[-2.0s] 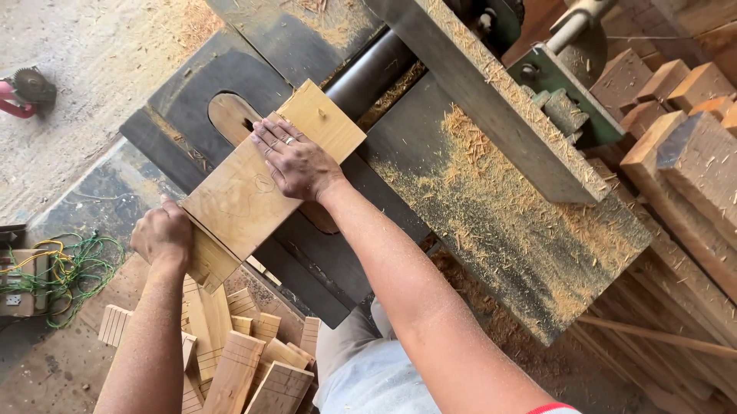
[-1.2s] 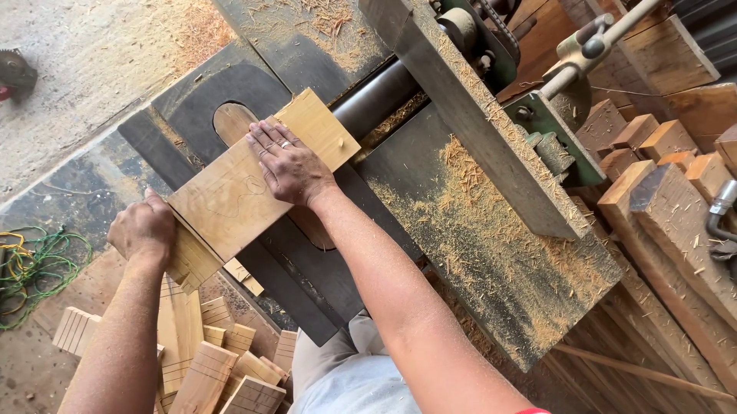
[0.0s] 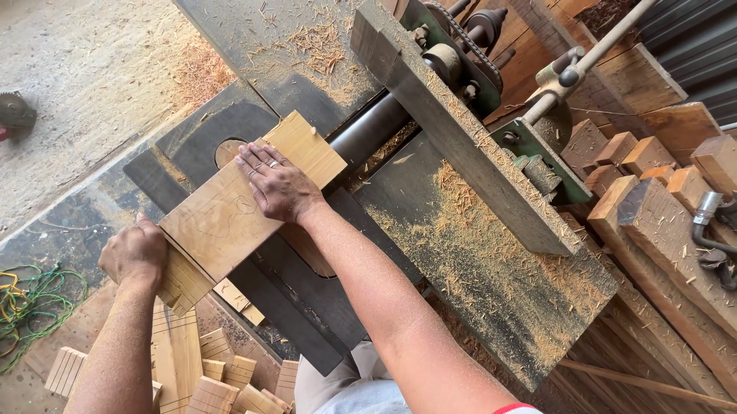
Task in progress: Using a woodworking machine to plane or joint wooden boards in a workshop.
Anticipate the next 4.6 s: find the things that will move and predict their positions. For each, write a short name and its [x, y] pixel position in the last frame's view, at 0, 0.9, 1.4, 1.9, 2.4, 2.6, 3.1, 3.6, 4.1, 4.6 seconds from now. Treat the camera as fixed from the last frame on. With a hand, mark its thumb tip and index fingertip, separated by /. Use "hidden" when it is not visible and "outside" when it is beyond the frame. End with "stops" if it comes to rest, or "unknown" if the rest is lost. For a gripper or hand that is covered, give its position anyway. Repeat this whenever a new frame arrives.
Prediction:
pale wooden board with tenon cuts: [240, 210] [228, 200] [301, 274] [279, 231] [279, 221] [275, 219] [268, 217] [262, 210] [245, 201] [282, 249]
left hand: [141, 214]/[146, 243] [134, 224]/[152, 253] [210, 261]/[218, 293] [184, 222]/[190, 251] [184, 221]/[193, 255] [182, 219]/[190, 256] [173, 222]/[179, 251] [165, 220]/[169, 249] [155, 227]/[163, 254] [191, 255]/[204, 282]
right hand: [254, 182]/[240, 156] [231, 167]/[213, 143] [312, 249]/[309, 219] [294, 205]/[288, 177] [294, 197]/[283, 171] [292, 196]/[281, 169] [287, 188]/[273, 163] [280, 181]/[264, 156] [257, 171]/[239, 148] [300, 231]/[281, 201]

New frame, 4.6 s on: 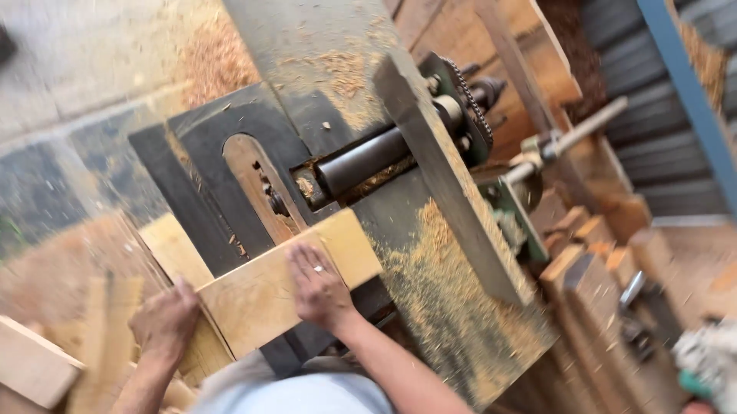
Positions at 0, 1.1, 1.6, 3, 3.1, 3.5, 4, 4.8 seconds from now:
pale wooden board with tenon cuts: [276, 293] [259, 268] [260, 269] [266, 273] [266, 272] [269, 264] [266, 260] [270, 250]
left hand: [178, 280]/[182, 306] [192, 259]/[172, 294] [191, 256]/[173, 293] [190, 245]/[166, 284] [189, 245]/[166, 283] [188, 241]/[166, 279] [185, 234]/[158, 272] [185, 225]/[164, 264]
right hand: [302, 284]/[291, 251] [287, 259]/[283, 236] [285, 257]/[283, 233] [276, 259]/[282, 223] [275, 259]/[281, 223] [277, 256]/[283, 218] [275, 252]/[282, 212] [275, 242]/[281, 202]

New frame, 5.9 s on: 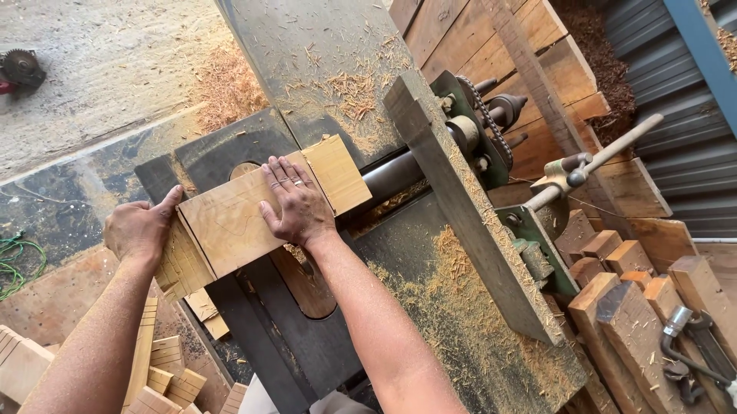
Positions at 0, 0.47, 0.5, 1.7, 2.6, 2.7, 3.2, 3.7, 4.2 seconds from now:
pale wooden board with tenon cuts: [253, 216] [252, 213] [252, 213] [244, 325] outside outside outside outside outside
left hand: [179, 190]/[159, 228] [179, 186]/[158, 226] [178, 185]/[157, 226] [209, 386]/[199, 372] outside outside outside outside outside
right hand: [263, 203]/[267, 163] [263, 198]/[266, 159] [262, 198]/[265, 159] [247, 352]/[239, 313] outside outside outside outside outside

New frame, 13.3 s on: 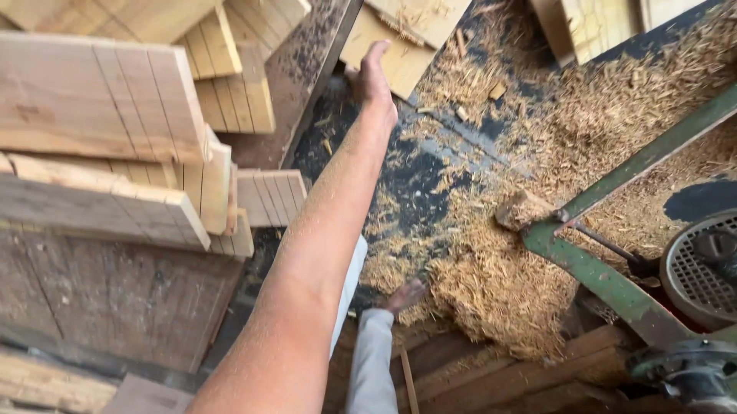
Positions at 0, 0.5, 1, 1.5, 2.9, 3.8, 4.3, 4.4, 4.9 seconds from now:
pale wooden board with pencil marks: [405, 25] [392, 39] [402, 54] [367, 198] outside outside outside outside outside
left hand: [383, 45]/[352, 61] [420, 112]/[353, 63] [420, 120]/[354, 58] [319, 292]/[320, 246] outside outside outside outside outside

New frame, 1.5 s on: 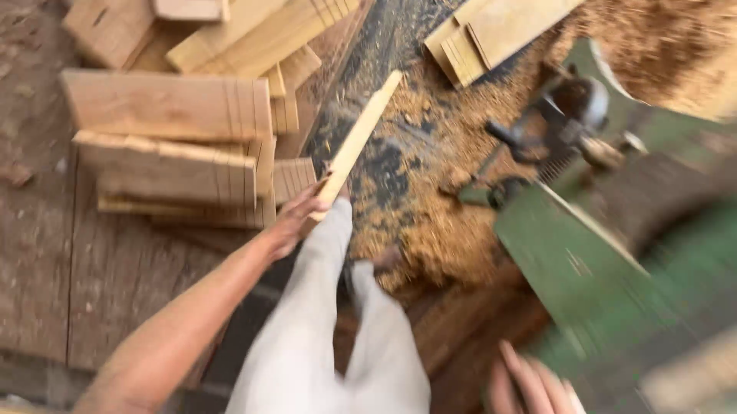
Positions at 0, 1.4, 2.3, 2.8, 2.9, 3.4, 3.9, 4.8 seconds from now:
pale wooden board with pencil marks: [358, 138] outside [724, 384] outside outside outside outside outside
left hand: [325, 207]/[322, 182] [470, 406]/[538, 359] [722, 298]/[694, 215] outside/[700, 191] outside outside/[736, 185] outside/[722, 190] outside
right hand: [503, 364]/[501, 367] outside outside outside outside outside outside outside

